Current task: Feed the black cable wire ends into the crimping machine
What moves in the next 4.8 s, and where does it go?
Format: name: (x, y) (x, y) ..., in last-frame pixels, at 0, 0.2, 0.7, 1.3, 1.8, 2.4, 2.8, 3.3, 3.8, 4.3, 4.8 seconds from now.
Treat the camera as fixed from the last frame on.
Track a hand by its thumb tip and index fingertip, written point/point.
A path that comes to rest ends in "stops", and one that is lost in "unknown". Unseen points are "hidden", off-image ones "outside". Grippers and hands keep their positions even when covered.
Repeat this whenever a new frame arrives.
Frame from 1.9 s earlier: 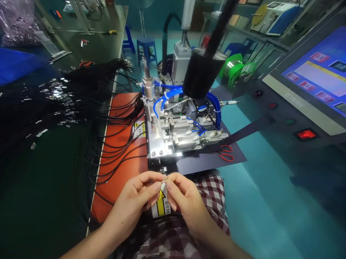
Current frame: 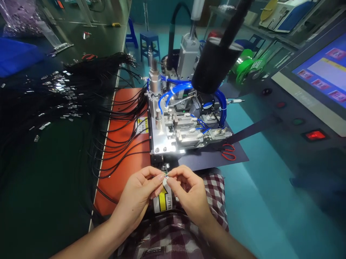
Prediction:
left hand: (166, 173)/(164, 180) (167, 174)/(164, 181) (167, 174)/(163, 182) (170, 182)/(166, 188) (167, 176)/(164, 182) (168, 176)/(165, 183) (166, 174)/(164, 181) (166, 173)/(164, 181) (167, 174)/(165, 183) (166, 174)/(164, 182) (166, 173)/(163, 180)
right hand: (168, 177)/(168, 179) (168, 177)/(169, 182) (167, 177)/(169, 182) (169, 178)/(170, 184) (166, 183)/(166, 191) (169, 173)/(171, 180) (167, 174)/(170, 178) (166, 175)/(170, 179) (166, 173)/(169, 178) (168, 174)/(170, 178) (166, 176)/(169, 181)

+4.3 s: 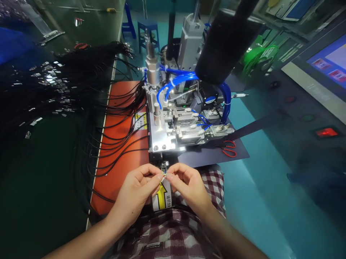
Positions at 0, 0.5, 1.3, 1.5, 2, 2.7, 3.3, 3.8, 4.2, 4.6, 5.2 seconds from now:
black cable with stripped wire ends: (163, 175) (162, 174) (163, 173) (163, 174) (165, 173) (166, 163) stops
left hand: (164, 173)/(163, 181) (165, 172)/(162, 179) (164, 172)/(163, 180) (164, 173)/(162, 180) (166, 176)/(167, 178) (157, 170)/(167, 165) stops
right hand: (167, 173)/(168, 177) (165, 175)/(168, 180) (168, 173)/(168, 175) (166, 174)/(166, 175) (171, 169)/(173, 175) (170, 160)/(172, 165) stops

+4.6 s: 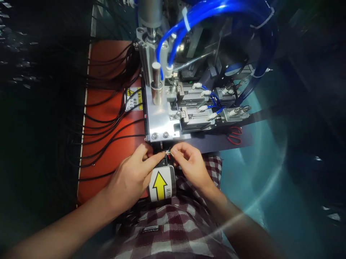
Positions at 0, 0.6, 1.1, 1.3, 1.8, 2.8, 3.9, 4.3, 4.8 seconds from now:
left hand: (156, 163)/(167, 153) (154, 163)/(166, 153) (158, 162)/(164, 153) (156, 162)/(165, 153) (151, 162)/(166, 153) (154, 162)/(163, 154) (149, 162)/(162, 155) (149, 163)/(162, 154) (146, 167)/(161, 155)

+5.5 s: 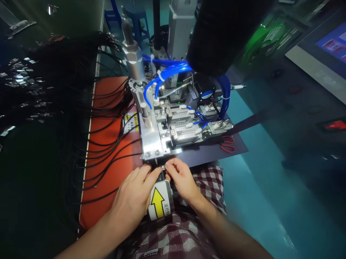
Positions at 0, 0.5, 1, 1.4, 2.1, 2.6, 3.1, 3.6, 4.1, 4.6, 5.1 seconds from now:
black cable with stripped wire ends: (161, 168) (161, 168) (157, 169) (151, 172) (140, 164) (132, 159) stops
black cable with stripped wire ends: hidden hidden hidden hidden hidden (105, 226) (140, 200) (165, 195) (162, 193) (162, 186) (163, 187)
left hand: (150, 182)/(160, 170) (151, 181)/(160, 170) (143, 183)/(154, 173) (130, 204)/(133, 180) (129, 185)/(130, 164) (94, 257)/(96, 251) (104, 215)/(113, 208) (170, 201)/(169, 212) (163, 193)/(165, 206) (164, 188)/(165, 186) (167, 182)/(163, 191)
right hand: (165, 162)/(167, 169) (166, 166)/(167, 170) (166, 165)/(166, 170) (165, 166)/(166, 171) (179, 167)/(177, 170) (186, 175)/(184, 179) (173, 190)/(169, 186) (176, 195)/(169, 193) (170, 190)/(170, 191) (165, 188)/(166, 194) (166, 192)/(170, 197)

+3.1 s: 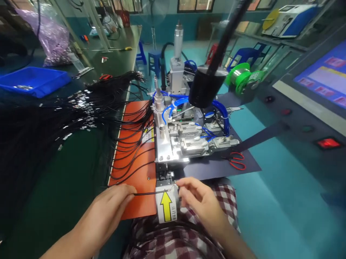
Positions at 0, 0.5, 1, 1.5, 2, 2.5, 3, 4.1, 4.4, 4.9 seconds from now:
black cable with stripped wire ends: (154, 193) (174, 189) (172, 187) (172, 183) (173, 184) (173, 182) (172, 183) (174, 183) (172, 182) (171, 181)
left hand: (129, 198)/(135, 195) (178, 192)/(177, 203) (173, 186)/(174, 198) (174, 183)/(175, 184) (177, 179)/(173, 188) (174, 180)/(173, 185) stops
right hand: (181, 188)/(178, 186) (183, 190)/(177, 188) (178, 183)/(178, 187) (174, 185)/(175, 190) (175, 189)/(178, 194) (179, 181)/(182, 183) (177, 179)/(178, 186) (181, 178)/(179, 182) (176, 181)/(175, 182) (175, 180)/(176, 184)

